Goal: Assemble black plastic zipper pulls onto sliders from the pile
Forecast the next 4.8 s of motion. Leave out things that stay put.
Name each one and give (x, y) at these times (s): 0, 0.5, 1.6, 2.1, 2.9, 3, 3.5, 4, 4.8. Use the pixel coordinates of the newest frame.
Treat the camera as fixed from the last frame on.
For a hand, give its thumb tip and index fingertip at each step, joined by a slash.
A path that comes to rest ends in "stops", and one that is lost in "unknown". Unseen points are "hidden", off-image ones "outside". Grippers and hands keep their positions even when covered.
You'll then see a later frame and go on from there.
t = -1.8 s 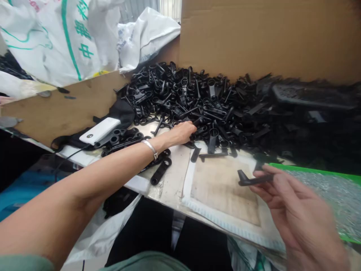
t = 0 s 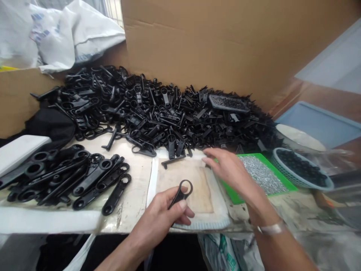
black ring-ended plastic pull: (180, 196) (163, 189) (164, 186) (163, 185) (163, 184) (163, 183) (163, 182) (161, 187) (163, 192)
left hand: (188, 199)/(192, 196) (171, 184)/(170, 175) (172, 179)/(166, 171) (171, 179)/(165, 172) (169, 178)/(164, 170) (169, 178)/(164, 171) (169, 178)/(164, 170) (163, 177)/(164, 173) (169, 196)/(170, 178)
right hand: (205, 158)/(202, 152) (197, 153)/(193, 149) (190, 136)/(186, 135) (186, 134)/(189, 131) (186, 131)/(183, 124) (182, 133)/(181, 126) (200, 134)/(194, 135) (207, 147)/(202, 149) (200, 169)/(197, 166)

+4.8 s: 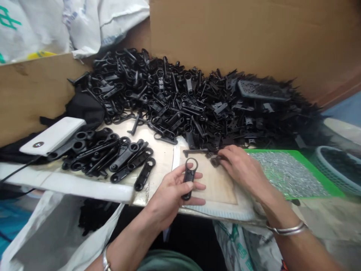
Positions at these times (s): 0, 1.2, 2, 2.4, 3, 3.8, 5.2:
black ring-ended plastic pull: (189, 178) (183, 182) (184, 186) (189, 189) (184, 187) (93, 140) hidden
black ring-ended plastic pull: (195, 151) (195, 151) (195, 151) (195, 151) (195, 151) (195, 151) (197, 171)
small black plastic insert: (215, 160) (204, 183) (189, 175) (194, 186) (189, 183) hidden hidden
small black plastic insert: hidden hidden hidden hidden (208, 175) (218, 169) (225, 172)
left hand: (197, 182)/(195, 165) (188, 184)/(197, 190) (191, 198)/(200, 168) (195, 200)/(201, 186) (186, 192)/(193, 177) (101, 143)/(103, 132) (201, 188)/(204, 166)
right hand: (224, 160)/(219, 157) (204, 185)/(198, 180) (194, 181)/(191, 173) (199, 191)/(193, 181) (188, 188)/(194, 204) (225, 171)/(227, 162) (225, 179)/(226, 165)

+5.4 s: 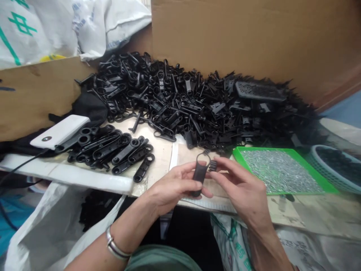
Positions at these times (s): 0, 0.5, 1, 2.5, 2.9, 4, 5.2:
black ring-ended plastic pull: (200, 173) (196, 174) (194, 176) (134, 152) (136, 147) hidden hidden
black ring-ended plastic pull: hidden hidden hidden (175, 150) (181, 159) (180, 176) (180, 174)
small black plastic insert: (213, 165) (203, 164) (198, 166) hidden hidden hidden hidden
small black plastic insert: hidden hidden hidden hidden hidden (202, 168) (184, 165)
left hand: (206, 187)/(213, 165) (203, 190)/(213, 159) (199, 187)/(211, 163) (143, 174)/(154, 171) (141, 167)/(152, 166) (186, 177)/(187, 167) (187, 184)/(192, 158)
right hand: (213, 170)/(214, 158) (206, 170)/(206, 160) (204, 174)/(200, 163) (181, 153)/(179, 154) (187, 158)/(190, 168) (206, 171)/(202, 163) (189, 170)/(185, 164)

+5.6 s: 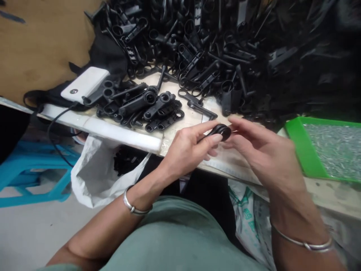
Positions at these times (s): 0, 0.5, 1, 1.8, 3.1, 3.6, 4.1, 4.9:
black ring-ended plastic pull: (213, 134) (210, 132) (139, 92) (153, 98) hidden hidden hidden hidden
black ring-ended plastic pull: (202, 111) (202, 111) (202, 110) (231, 120) (221, 142) (212, 138) (210, 137) (205, 136)
small black plastic insert: (224, 132) (215, 129) hidden hidden hidden hidden hidden hidden
small black plastic insert: hidden hidden hidden hidden (269, 114) (248, 114) (243, 123) (209, 123)
left hand: (225, 138)/(228, 124) (209, 137)/(217, 121) (146, 102)/(147, 85) (155, 106)/(156, 86) (235, 148)/(241, 140) (224, 136)/(214, 120) (222, 145)/(224, 118) (212, 147)/(225, 117)
right hand: (229, 137)/(224, 121) (210, 132)/(204, 140) (212, 119)/(209, 113) (244, 137)/(240, 131) (232, 157)/(221, 153) (247, 121)/(242, 117) (240, 130)/(238, 118) (216, 132)/(213, 127)

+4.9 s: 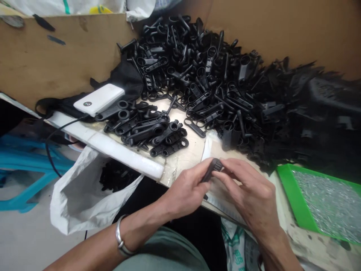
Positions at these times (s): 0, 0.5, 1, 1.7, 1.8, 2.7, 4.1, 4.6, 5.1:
black ring-ended plastic pull: (209, 172) (216, 172) (206, 174) (134, 109) (135, 109) hidden hidden hidden hidden
black ring-ended plastic pull: (195, 127) (195, 127) (195, 127) (197, 133) (200, 138) (207, 176) (205, 177) (207, 174) (208, 171)
small black plastic insert: (217, 165) (220, 168) (206, 172) hidden hidden hidden hidden hidden hidden
small black plastic insert: hidden hidden hidden hidden hidden (269, 146) (225, 174) (220, 170) (214, 166)
left hand: (216, 186)/(230, 159) (219, 182)/(227, 162) (205, 183)/(211, 184) (145, 115)/(148, 103) (144, 112)/(145, 100) (220, 170)/(213, 155) (223, 182)/(220, 166) unknown
right hand: (220, 171)/(217, 165) (221, 175)/(222, 162) (211, 178)/(206, 176) (203, 141)/(201, 137) (209, 151)/(207, 146) (270, 141)/(261, 140) (231, 175)/(222, 172) unknown

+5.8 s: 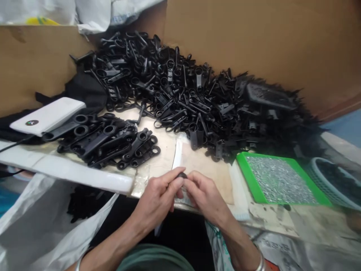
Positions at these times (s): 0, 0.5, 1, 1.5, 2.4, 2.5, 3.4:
black ring-ended plastic pull: (194, 139) (194, 139) (194, 139) (193, 136) (190, 166) (190, 169) (198, 184)
small black plastic insert: hidden hidden (226, 158) (230, 160) (205, 158) (198, 160) (203, 181)
left hand: (184, 177)/(186, 168) (158, 170)/(169, 149) unknown
right hand: (182, 177)/(187, 192) (201, 161)/(199, 168) (226, 154)/(224, 156) (235, 159)/(232, 157) (206, 166)/(207, 151) (203, 167)/(202, 153) (204, 182)/(198, 180)

